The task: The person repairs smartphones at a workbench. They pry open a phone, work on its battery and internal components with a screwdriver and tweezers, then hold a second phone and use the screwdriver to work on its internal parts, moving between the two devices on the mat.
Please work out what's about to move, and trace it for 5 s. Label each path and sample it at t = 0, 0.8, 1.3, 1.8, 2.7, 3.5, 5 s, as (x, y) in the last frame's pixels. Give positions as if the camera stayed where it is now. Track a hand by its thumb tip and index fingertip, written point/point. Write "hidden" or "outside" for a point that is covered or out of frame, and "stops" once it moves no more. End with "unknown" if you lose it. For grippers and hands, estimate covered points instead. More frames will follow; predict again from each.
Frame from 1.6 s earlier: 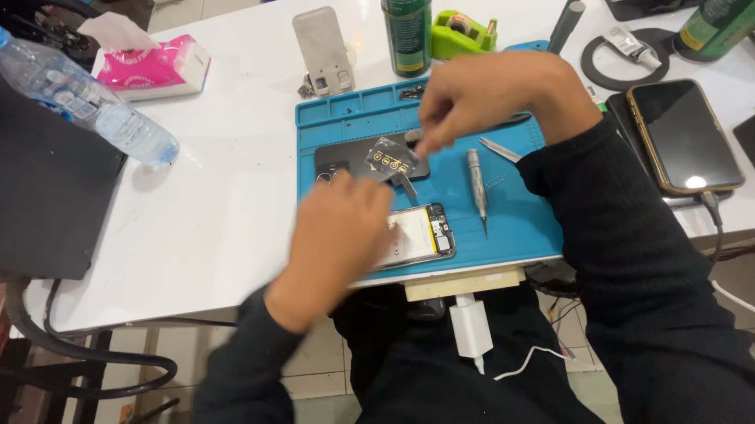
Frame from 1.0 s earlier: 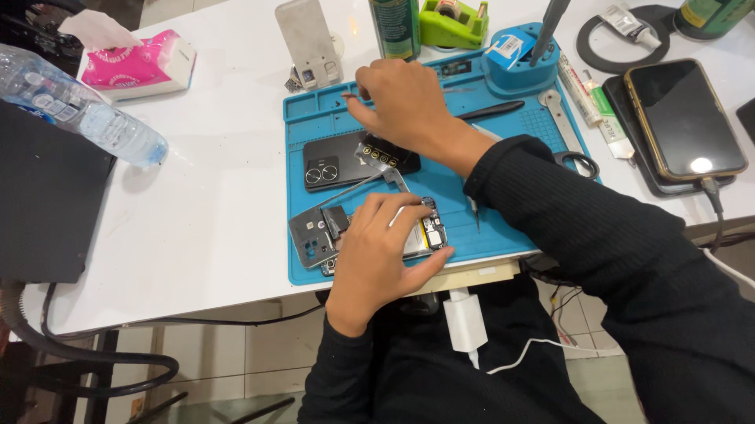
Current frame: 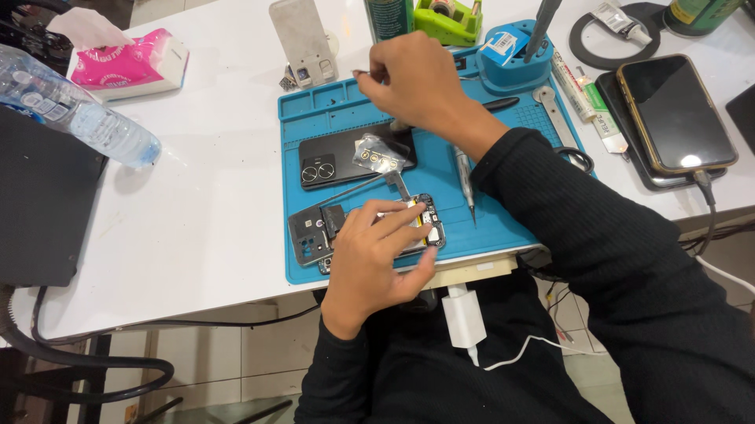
thin metal pry tool: (407, 75) (422, 76) (427, 68) (434, 61) (419, 61) hidden (452, 154)
left hand: (432, 251)/(425, 231) (430, 250)/(430, 234) (438, 253)/(430, 228) (438, 251)/(432, 235) (435, 259)/(431, 243) (441, 257)/(432, 242) (443, 257)/(428, 248)
right hand: (354, 72)/(376, 76) (372, 75)/(394, 81) (376, 63)/(401, 71) (383, 55)/(408, 65) (366, 59)/(391, 65) (433, 215)/(433, 191) (428, 215)/(429, 194)

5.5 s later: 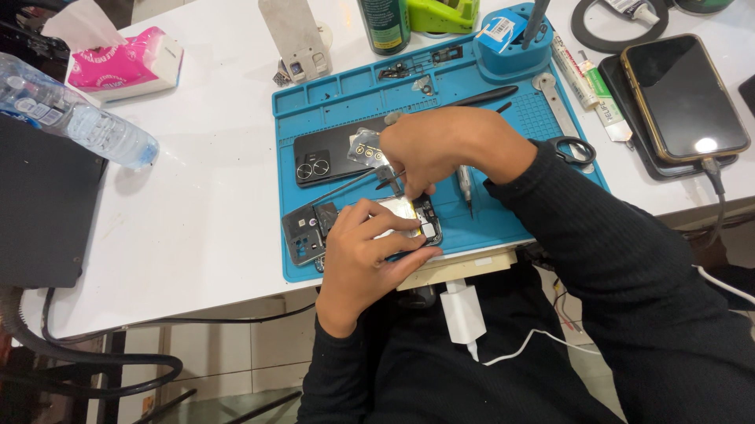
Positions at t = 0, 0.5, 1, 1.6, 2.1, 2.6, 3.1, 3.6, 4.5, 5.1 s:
opened phone with white battery: (382, 230) (382, 230) (381, 231) (381, 233) (383, 232) (388, 230) (389, 231) (389, 230) (380, 222) (369, 220)
thin metal pry tool: (442, 146) (444, 146) (442, 144) (420, 163) (423, 153) (426, 157) (427, 158) (427, 159) (457, 189) (478, 210)
left hand: (436, 255)/(418, 242) (437, 258)/(419, 243) (437, 258)/(419, 244) (436, 258)/(418, 248) (436, 257)/(418, 246) (438, 261)/(416, 243) (438, 252)/(416, 234) (437, 250)/(419, 227) (448, 260)/(417, 229) (438, 257)/(415, 218)
right hand: (417, 196)/(423, 186) (417, 205)/(420, 179) (408, 204)/(414, 186) (413, 215)/(404, 200) (411, 202)/(411, 192) (416, 195)/(411, 193) (418, 193)/(414, 192) (417, 194)/(412, 192) (454, 209)/(450, 192) (437, 242)/(439, 210)

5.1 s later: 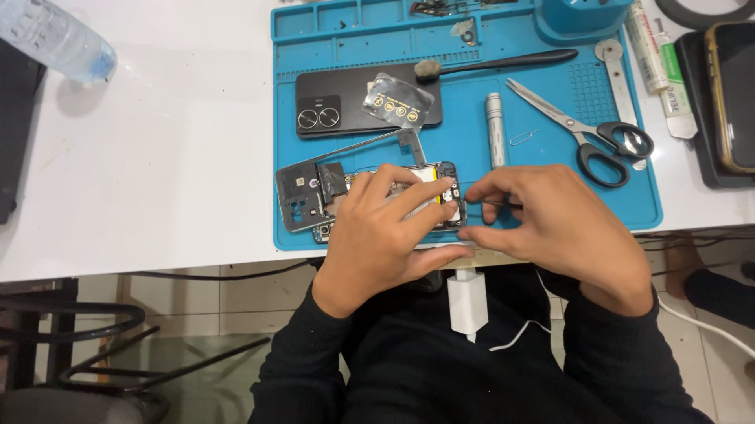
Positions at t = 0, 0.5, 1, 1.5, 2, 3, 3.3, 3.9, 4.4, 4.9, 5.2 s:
phone inner frame with black camera plate: (311, 194) (311, 194) (311, 194) (311, 194) (311, 194) (303, 196) (264, 160) (247, 151) stops
thin metal pry tool: (519, 207) (507, 196) (507, 206) hidden hidden hidden hidden (498, 167) (491, 166) (483, 162) (485, 161)
left hand: (467, 257)/(446, 209) (463, 248)/(442, 204) (456, 253)/(432, 209) (463, 264)/(437, 219) (468, 277)/(445, 217) (325, 232)/(289, 163) (287, 183)/(252, 134) (397, 218)/(378, 161) (386, 214)/(369, 164) (372, 201)/(358, 163) (362, 204)/(348, 167)
right hand: (466, 238)/(469, 199) (462, 226)/(463, 191) (460, 231)/(461, 198) (467, 235)/(464, 211) (470, 237)/(465, 211) (466, 235)/(465, 207) (470, 239)/(466, 206) (408, 221)/(422, 158) (401, 222)/(413, 177) (388, 233)/(403, 170) (387, 238)/(398, 171)

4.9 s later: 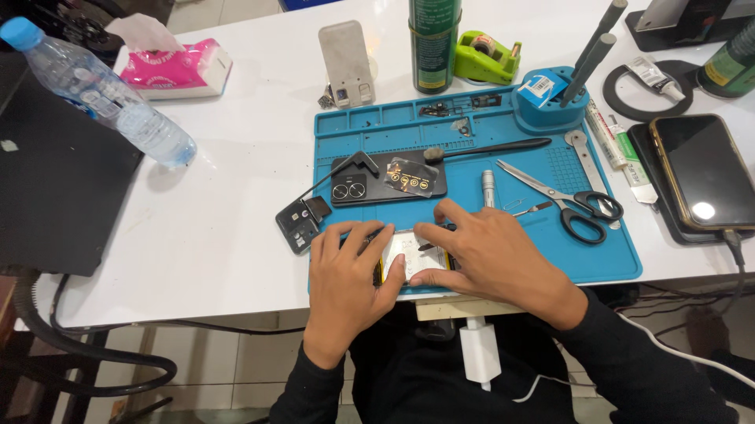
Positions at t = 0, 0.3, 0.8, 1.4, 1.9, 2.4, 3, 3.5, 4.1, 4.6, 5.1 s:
opened phone with white battery: (405, 257) (405, 258) (399, 259) (398, 258) (398, 261) (403, 260) (405, 262) (408, 256) (408, 257) (407, 257) (404, 231)
phone inner frame with black camera plate: (304, 220) (304, 220) (304, 220) (304, 220) (304, 220) (304, 220) (298, 224) (370, 260) (367, 260) (367, 258) (361, 234)
thin metal pry tool: (487, 225) (489, 224) (480, 225) (468, 226) (467, 228) (466, 232) (477, 232) (523, 242) (523, 246) (514, 244) (517, 234)
left hand: (400, 257)/(389, 227) (392, 259)/(380, 231) (379, 261)/(368, 233) (377, 267)/(369, 236) (377, 271)/(366, 242) (376, 271)/(365, 242) (320, 246)/(279, 199) (376, 297)/(367, 234) (374, 300)/(365, 234) (373, 304)/(368, 233) (380, 256)/(356, 194)
right hand: (414, 284)/(424, 233) (412, 288)/(419, 234) (402, 286)/(408, 230) (392, 290)/(393, 235) (394, 291)/(393, 237) (395, 291)/(393, 237) (400, 287)/(403, 224) (453, 276)/(453, 214) (467, 257)/(460, 224) (462, 254)/(456, 218) (471, 230)/(463, 189)

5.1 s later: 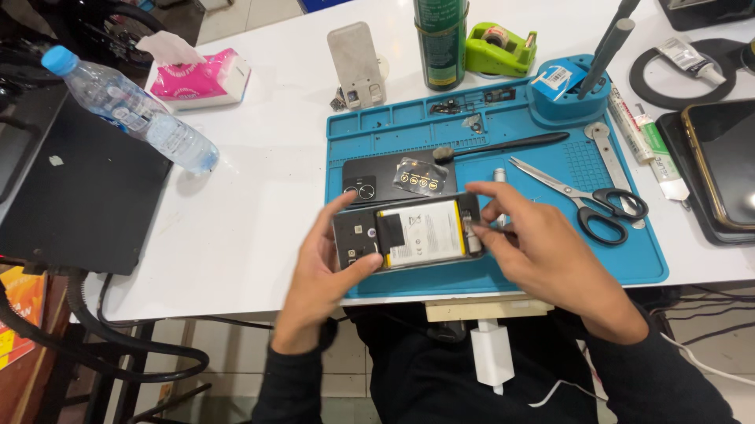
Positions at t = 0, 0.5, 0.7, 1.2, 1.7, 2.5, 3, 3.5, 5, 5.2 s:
opened phone with white battery: (408, 233) (412, 217) (415, 213) (409, 228) (430, 233) (439, 227) (431, 234) (438, 224) (437, 221) (423, 215)
phone inner frame with black camera plate: (363, 237) (365, 224) (368, 222) (364, 241) (385, 241) (390, 238) (385, 242) (393, 241) (391, 234) (373, 224)
thin metal pry tool: (525, 236) (530, 216) (529, 212) (527, 223) (540, 190) (533, 189) (532, 180) (540, 182) (550, 181) (536, 188)
left hand: (382, 259)/(361, 196) (345, 234)/(356, 191) (350, 234)/(360, 193) (322, 218)/(365, 195) (347, 214)/(396, 198) (377, 206)/(414, 202) (393, 215)/(411, 216) (349, 217)/(411, 208) (346, 209)/(391, 179) (335, 202)/(350, 161)
right hand: (476, 231)/(468, 189) (481, 200)/(474, 165) (483, 196)/(474, 162) (472, 212)/(451, 169) (485, 181)/(482, 184) (471, 185)/(494, 212) (444, 202)/(493, 221) (441, 193)/(497, 205) (488, 153)/(481, 190) (447, 206)/(452, 130)

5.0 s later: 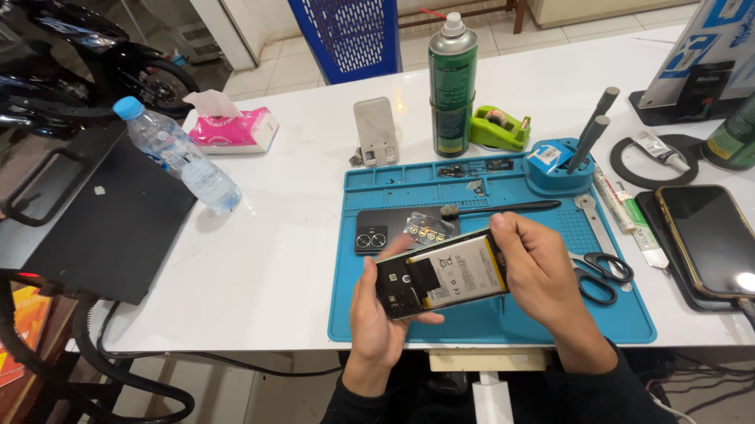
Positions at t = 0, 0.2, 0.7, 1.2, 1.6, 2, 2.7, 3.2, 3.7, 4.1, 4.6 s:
opened phone with white battery: (446, 276) (434, 269) (429, 293) (430, 293) (434, 299) stops
phone inner frame with black camera plate: (402, 285) (387, 274) (389, 294) (396, 296) (407, 298) (405, 299) (392, 300) stops
black phone back cover with clear sticker: (407, 228) (407, 228) (407, 228) (407, 228) (407, 228) (407, 228) (407, 228) (412, 232) (394, 185) (402, 193) (400, 193)
thin metal pry tool: (549, 246) (538, 251) hidden hidden hidden (511, 278) (522, 225) (513, 196) (495, 191) (493, 214) (480, 217)
silver precision screwdriver: (486, 254) (486, 254) (486, 254) (486, 254) (486, 254) (486, 254) (486, 254) (486, 254) (486, 254) (486, 254) (452, 230)
left hand: (363, 258)/(405, 234) (355, 251)/(370, 215) (418, 319)/(394, 262) (418, 328)/(405, 267) (420, 331)/(414, 273) (415, 336)/(415, 275) (395, 274)/(388, 217) (411, 259)/(405, 210) (401, 215)/(394, 172) (405, 216)/(401, 188) (410, 236)/(405, 209)
right hand: (495, 218)/(487, 250) (458, 262)/(464, 196) (458, 330)/(451, 255) (450, 333)/(448, 263) (457, 339)/(448, 272) (462, 334)/(452, 272) (486, 254)/(490, 213) (485, 202)/(486, 196) (470, 199)/(456, 184) (492, 235)/(517, 219) (469, 197)/(466, 182)

